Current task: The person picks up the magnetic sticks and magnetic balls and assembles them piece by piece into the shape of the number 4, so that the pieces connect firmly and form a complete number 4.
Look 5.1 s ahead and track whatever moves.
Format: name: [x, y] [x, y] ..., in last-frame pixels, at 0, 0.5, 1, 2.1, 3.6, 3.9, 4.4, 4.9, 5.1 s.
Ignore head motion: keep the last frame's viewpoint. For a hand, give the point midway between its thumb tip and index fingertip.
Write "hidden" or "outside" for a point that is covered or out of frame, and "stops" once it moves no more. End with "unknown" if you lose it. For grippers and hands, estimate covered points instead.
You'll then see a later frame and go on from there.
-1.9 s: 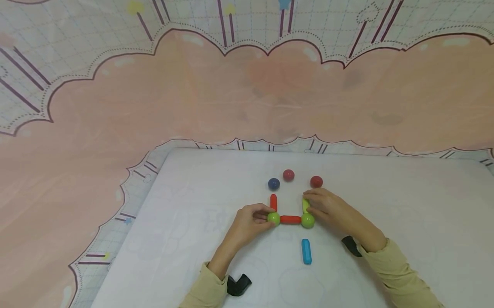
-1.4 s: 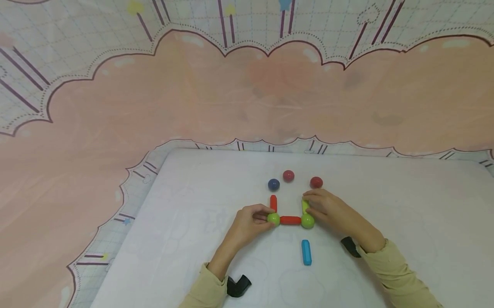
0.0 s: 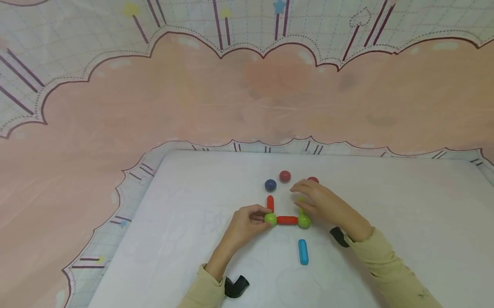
right hand: [287, 200] [283, 196] [276, 193] [266, 187] [264, 184] [263, 186] [263, 189] [266, 188] [269, 185]

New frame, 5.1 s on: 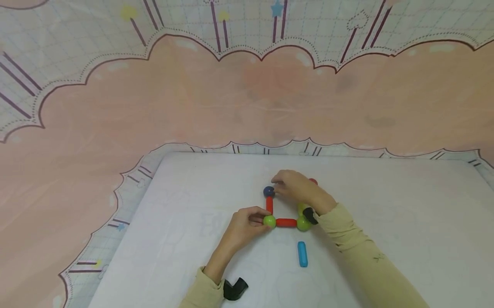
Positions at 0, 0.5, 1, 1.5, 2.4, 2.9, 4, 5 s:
red magnetic ball: [313, 182] [313, 182] [313, 182] [313, 182] [311, 185] [310, 184] [308, 184] [300, 191]
left hand: [266, 222] [267, 220] [270, 217] [284, 219] [299, 223] stops
right hand: [268, 187] [276, 184] [284, 184] [294, 184] [303, 186] [302, 184] [298, 185] [291, 192]

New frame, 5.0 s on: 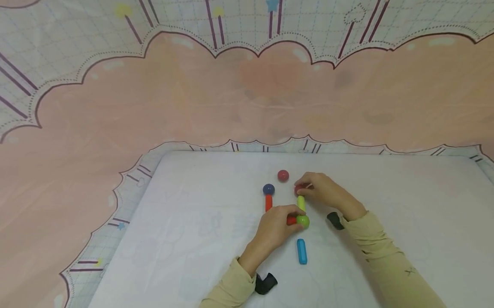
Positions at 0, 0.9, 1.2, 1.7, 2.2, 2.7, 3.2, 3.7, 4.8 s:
right hand: [291, 190] [290, 191] [292, 191] [295, 193] [299, 200] [304, 210] [304, 220] [303, 232] [296, 252]

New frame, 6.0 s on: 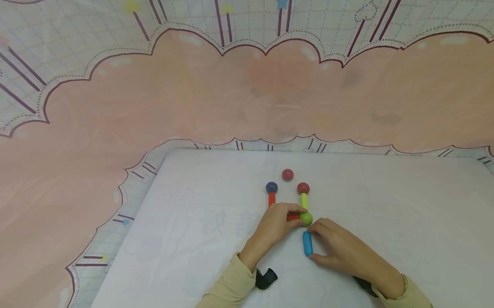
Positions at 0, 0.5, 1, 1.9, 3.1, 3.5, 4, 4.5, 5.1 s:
right hand: [303, 245] [303, 241] [304, 241] [303, 240] [307, 217] [307, 208] [303, 197] [296, 189] [291, 184]

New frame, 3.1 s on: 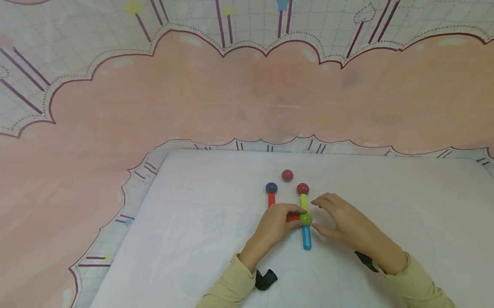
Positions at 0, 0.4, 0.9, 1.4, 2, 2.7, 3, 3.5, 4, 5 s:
right hand: [307, 217] [307, 208] [303, 197] [296, 189] [291, 184] [284, 179] [283, 179] [282, 179] [282, 178] [288, 182]

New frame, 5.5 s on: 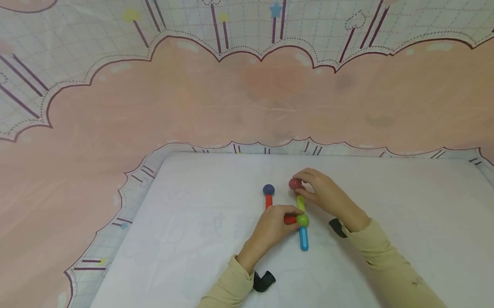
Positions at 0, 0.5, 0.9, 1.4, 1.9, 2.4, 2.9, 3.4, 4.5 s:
red magnetic ball: [295, 184] [302, 188] [308, 193] [314, 203] [320, 211] [319, 222] [317, 232] [315, 240] [311, 256]
right hand: [289, 187] [296, 190] [302, 196] [309, 206] [315, 214] [315, 225] [311, 235] [308, 243] [302, 258]

